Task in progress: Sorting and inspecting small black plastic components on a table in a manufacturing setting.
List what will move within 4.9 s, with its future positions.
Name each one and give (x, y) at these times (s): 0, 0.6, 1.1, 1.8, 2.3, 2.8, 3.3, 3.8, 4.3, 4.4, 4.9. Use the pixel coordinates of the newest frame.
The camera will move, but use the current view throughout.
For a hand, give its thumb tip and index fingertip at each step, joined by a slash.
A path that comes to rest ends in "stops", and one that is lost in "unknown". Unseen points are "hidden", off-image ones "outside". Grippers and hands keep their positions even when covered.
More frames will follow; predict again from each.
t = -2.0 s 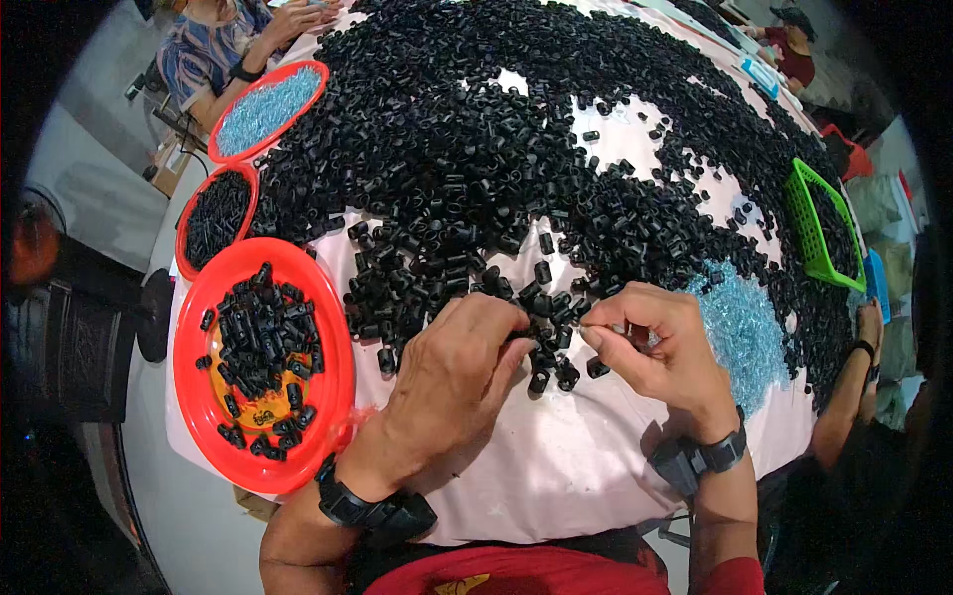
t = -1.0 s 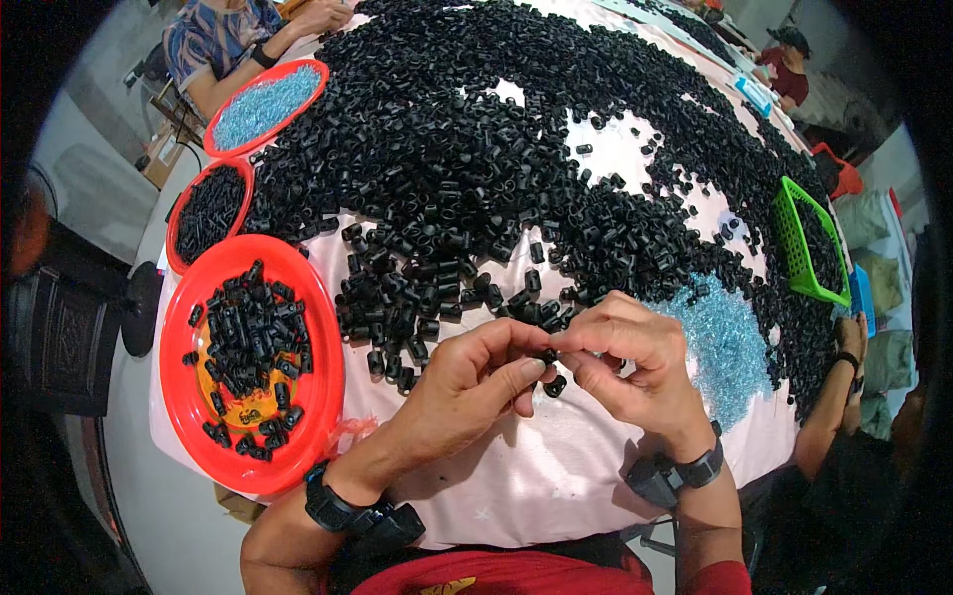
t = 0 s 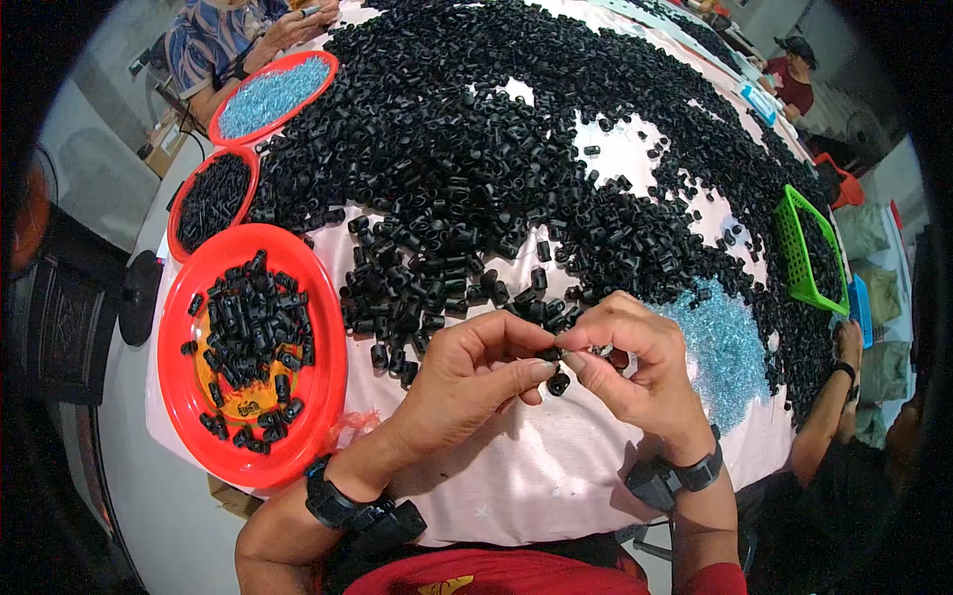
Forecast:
small black plastic component: (549, 354) (554, 353) (518, 323) (516, 319) (520, 321) (528, 329) (537, 344) (541, 346) (533, 355) (533, 356) (530, 364)
left hand: (548, 368)/(555, 347) (547, 360)/(551, 336) (512, 334)/(520, 305) (514, 330)/(518, 303) (518, 332)/(521, 307) (526, 338)/(530, 316) (533, 356)/(541, 337) (533, 358)/(540, 339) (529, 363)/(536, 350) (525, 365)/(532, 351) (526, 369)/(528, 362)
right hand: (575, 358)/(566, 344) (568, 363)/(558, 337) (569, 372)/(576, 360) (557, 365)/(537, 344) (556, 348)/(554, 332) (556, 347)/(543, 317) (563, 349)/(554, 330) (567, 348)/(551, 332) (556, 362)/(548, 343) (556, 364)/(550, 346) (554, 370)/(551, 356)

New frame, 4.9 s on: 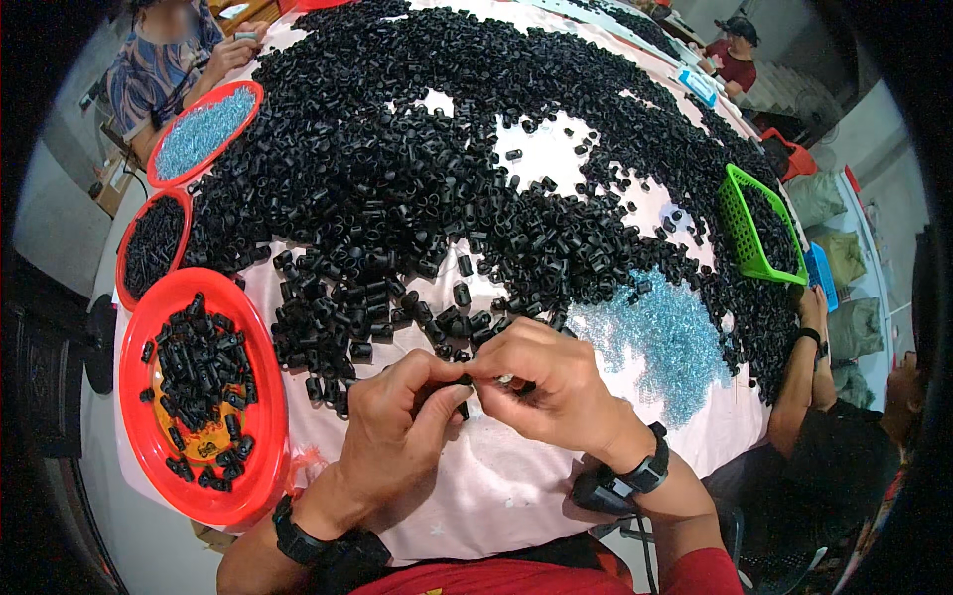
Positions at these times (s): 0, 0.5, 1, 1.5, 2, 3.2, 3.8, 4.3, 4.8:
small black plastic component: (462, 381) (462, 379) (459, 375) (449, 368) (466, 365) (483, 378) (471, 385) (472, 384) (471, 392)
left hand: (458, 387)/(460, 379) (457, 384)/(465, 376) (443, 368)/(451, 360) (427, 357)/(440, 357) (458, 373)/(478, 366) (471, 394)/(475, 380) (472, 398)/(474, 378) (467, 395)/(472, 377) (464, 401)/(462, 390)
right hand: (486, 385)/(480, 372) (483, 383)/(473, 369) (462, 394)/(448, 352) (440, 392)/(434, 323) (471, 388)/(459, 339) (500, 377)/(475, 351) (497, 389)/(483, 368) (497, 388)/(485, 367) (494, 394)/(488, 383)

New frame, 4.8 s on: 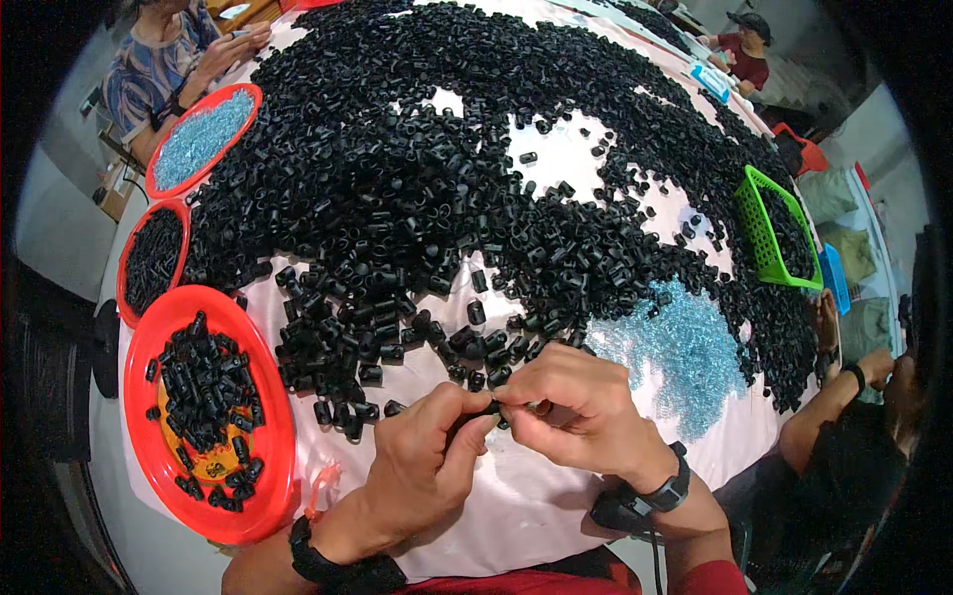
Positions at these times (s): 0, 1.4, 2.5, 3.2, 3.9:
small black plastic component: (491, 408) (497, 397) (504, 392) hidden hidden
left hand: (484, 416)/(481, 405) (481, 389)/(512, 390) (500, 402)/(528, 407) (192, 372)/(239, 357) (488, 308)/(504, 275)
right hand: (515, 410)/(509, 399) (494, 411)/(484, 365) (495, 420)/(490, 362) (507, 384)/(495, 356) (553, 329)/(550, 314)

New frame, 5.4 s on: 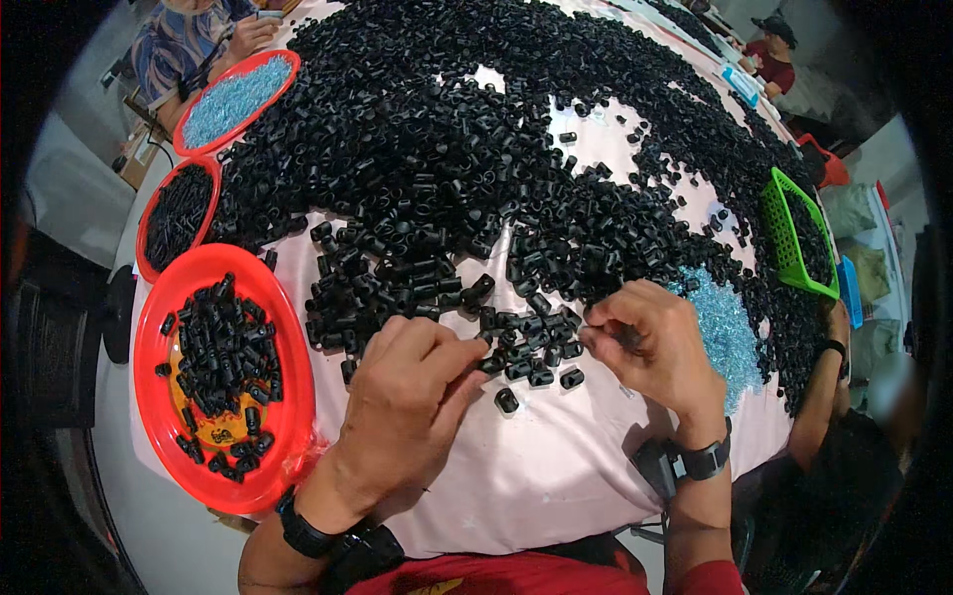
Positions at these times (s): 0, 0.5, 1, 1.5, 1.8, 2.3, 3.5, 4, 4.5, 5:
small black plastic component: hidden hidden (498, 369) (527, 375) (529, 374) (533, 371) (486, 339) (490, 352) (515, 363) (516, 362)
left hand: (473, 381)/(481, 351) (479, 382)/(489, 354) (491, 384)/(496, 356) (516, 390)/(520, 362) (517, 392)/(521, 366) (522, 394)/(531, 355) (475, 354)/(487, 312) (490, 368)/(496, 329) (510, 382)/(512, 349) (511, 374)/(514, 349)
right hand: (599, 339)/(597, 324) (602, 347)/(605, 336) (604, 338)/(602, 329) (561, 365)/(553, 345) (560, 372)/(549, 354) (555, 375)/(540, 353) (533, 363)/(521, 337) (525, 368)/(513, 349) (539, 361)/(524, 342) (541, 364)/(528, 343)

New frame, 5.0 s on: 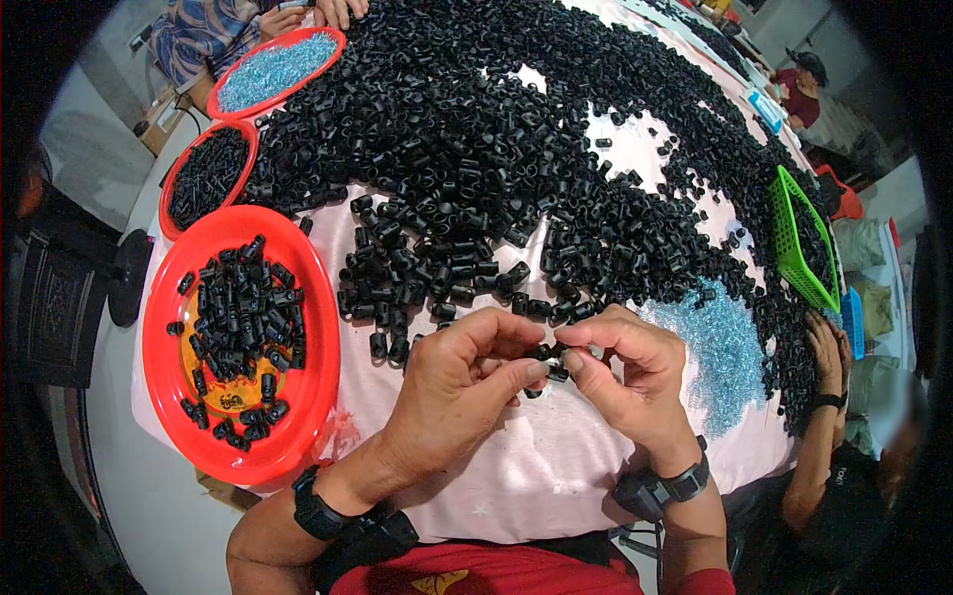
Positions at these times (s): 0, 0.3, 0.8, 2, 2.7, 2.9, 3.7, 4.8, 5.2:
small black plastic component: (546, 353) (544, 357) (546, 367) (549, 357) (544, 356) (551, 355) (572, 342) hidden hidden
left hand: (540, 363)/(544, 340) (539, 368)/(541, 347) (536, 375)/(540, 363) (535, 350)/(537, 342) (525, 334)/(544, 349) (532, 348)/(554, 363) (508, 320)/(537, 333) (233, 274)/(271, 261) (370, 316)/(411, 309)
right hand: (570, 356)/(560, 334) (563, 362)/(557, 341) (566, 372)/(560, 353) (542, 375)/(545, 334) (537, 376)/(545, 324) (542, 373)/(550, 322) (558, 358)/(574, 314) (554, 352)/(553, 327) (591, 332)/(592, 325)

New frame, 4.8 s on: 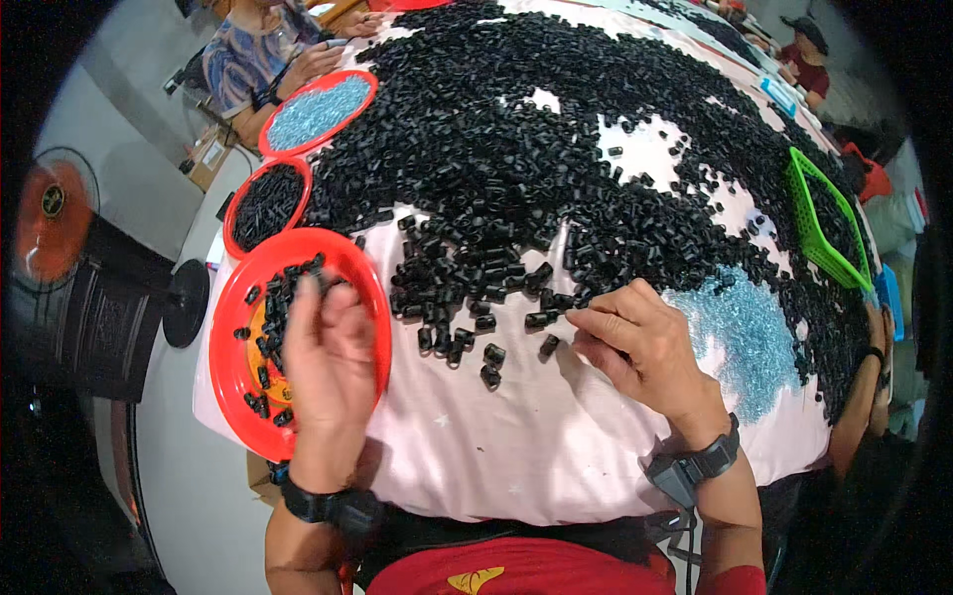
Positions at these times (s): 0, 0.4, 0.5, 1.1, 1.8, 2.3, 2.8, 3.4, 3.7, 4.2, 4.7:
small metal spring: hidden hidden hidden hidden hidden hidden (623, 315) (587, 344) (594, 344) (609, 331) (610, 316)
left hand: (296, 282)/(329, 272) (416, 312)/(452, 309) (528, 372)/(547, 369) (619, 463)/(654, 475) (525, 343)/(531, 323) (530, 335)/(535, 307) (525, 331)/(537, 298) (588, 353)/(589, 325) (587, 347)/(590, 347) (567, 316)/(571, 340) (557, 368)/(563, 337)
right hand: (584, 344)/(580, 319) (619, 324)/(619, 318) (624, 322)/(625, 316) (657, 315)/(665, 316) (669, 305)/(673, 308) (661, 344)/(657, 331) (641, 320)/(630, 313) (606, 354)/(590, 336) (607, 352)/(593, 336) (613, 339)/(625, 325) (613, 328)/(610, 314)

